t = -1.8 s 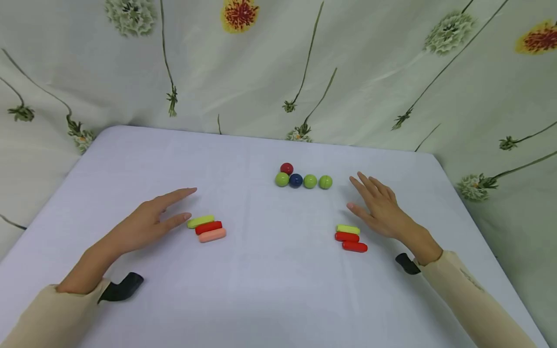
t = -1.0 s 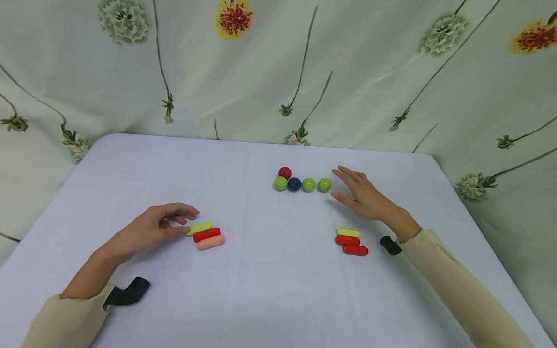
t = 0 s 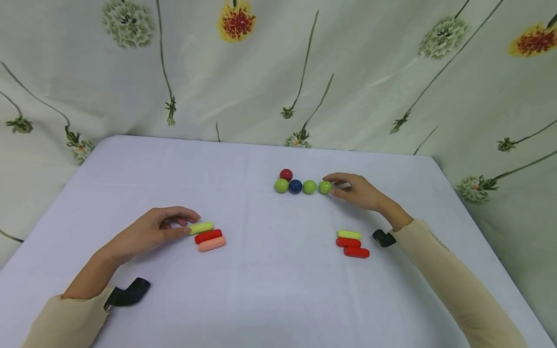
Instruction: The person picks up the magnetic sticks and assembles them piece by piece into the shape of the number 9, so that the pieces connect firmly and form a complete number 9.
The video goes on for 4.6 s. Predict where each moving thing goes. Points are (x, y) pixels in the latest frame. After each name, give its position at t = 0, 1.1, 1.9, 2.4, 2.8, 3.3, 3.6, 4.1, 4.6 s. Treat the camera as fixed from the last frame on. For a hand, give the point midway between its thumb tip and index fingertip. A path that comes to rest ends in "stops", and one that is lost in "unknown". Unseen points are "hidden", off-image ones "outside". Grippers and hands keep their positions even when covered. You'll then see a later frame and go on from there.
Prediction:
yellow-green magnetic stick: (201, 228) (201, 227) (201, 220) (219, 212) (252, 215) (286, 219) (292, 225) (295, 228) (297, 228)
green magnetic ball: (326, 188) (333, 200) (327, 220) (324, 222) (320, 224) (319, 225) stops
left hand: (184, 224) (186, 226) (187, 220) (205, 214) (237, 215) (270, 220) (276, 226) (279, 228) (281, 229)
right hand: (316, 186) (319, 200) (311, 223) (306, 227) (304, 227) (304, 228) stops

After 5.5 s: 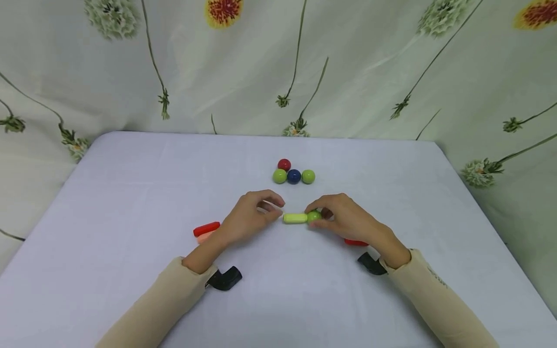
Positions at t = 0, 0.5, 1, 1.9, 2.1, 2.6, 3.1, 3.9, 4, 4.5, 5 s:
green magnetic ball: (279, 176) (279, 176) (281, 176) (279, 178) (279, 178) (276, 180) (276, 189) (273, 207) (274, 209) (277, 214) (275, 214)
left hand: (272, 208) (266, 179) (270, 173) (271, 177) (271, 177) (269, 179) (269, 189) (266, 207) (267, 209) (267, 214) (267, 214)

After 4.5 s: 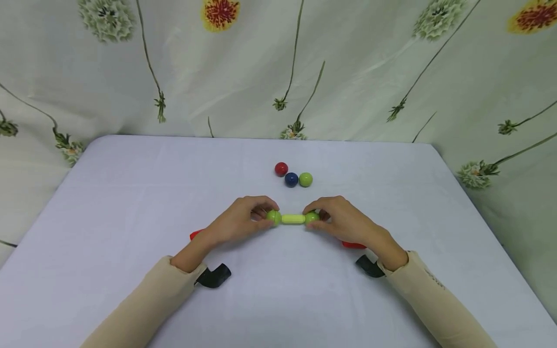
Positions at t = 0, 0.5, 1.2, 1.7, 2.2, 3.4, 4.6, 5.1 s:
red magnetic stick: (198, 234) (198, 234) hidden hidden (207, 232) (222, 213) (263, 238) (269, 235)
left hand: (265, 218) (264, 217) (244, 210) (216, 221) (197, 229) (216, 213) (256, 221) (263, 221)

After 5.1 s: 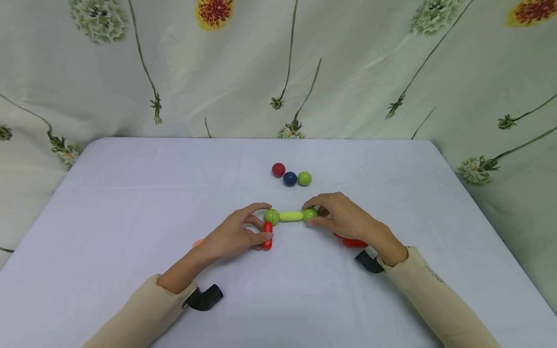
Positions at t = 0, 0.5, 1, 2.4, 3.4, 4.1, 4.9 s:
green magnetic ball: (304, 178) (304, 178) (304, 178) (303, 179) (308, 181) (308, 183) (299, 220)
right hand: (295, 217) (294, 217) (294, 215) (296, 179) (296, 182) (295, 188) (286, 222)

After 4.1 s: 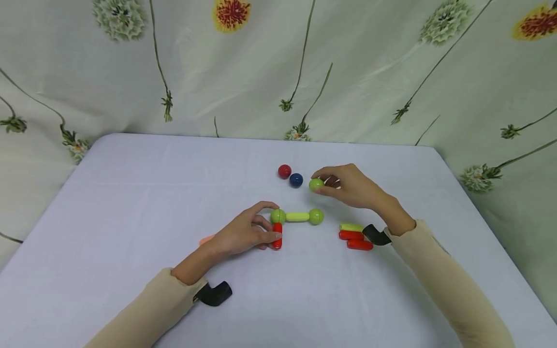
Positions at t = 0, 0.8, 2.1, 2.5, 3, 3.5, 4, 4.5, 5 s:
green magnetic ball: (316, 185) (307, 220) (288, 259) (283, 262) (280, 258) stops
right hand: (303, 188) (294, 222) (274, 261) (269, 264) (268, 260) (278, 254) (309, 231) (333, 224) (339, 226)

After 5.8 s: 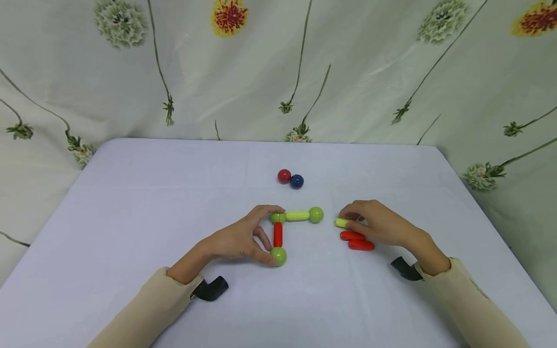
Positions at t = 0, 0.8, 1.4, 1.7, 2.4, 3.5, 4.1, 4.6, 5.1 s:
yellow-green magnetic stick: (347, 223) (328, 226) (317, 241) (311, 245) (303, 255) stops
left hand: (270, 236) (270, 235) (270, 235) (270, 235) (269, 235) (273, 254) (273, 260) stops
right hand: (331, 223) (313, 228) (301, 242) (295, 247) (286, 256) (288, 257) (287, 257) (293, 230) (293, 188)

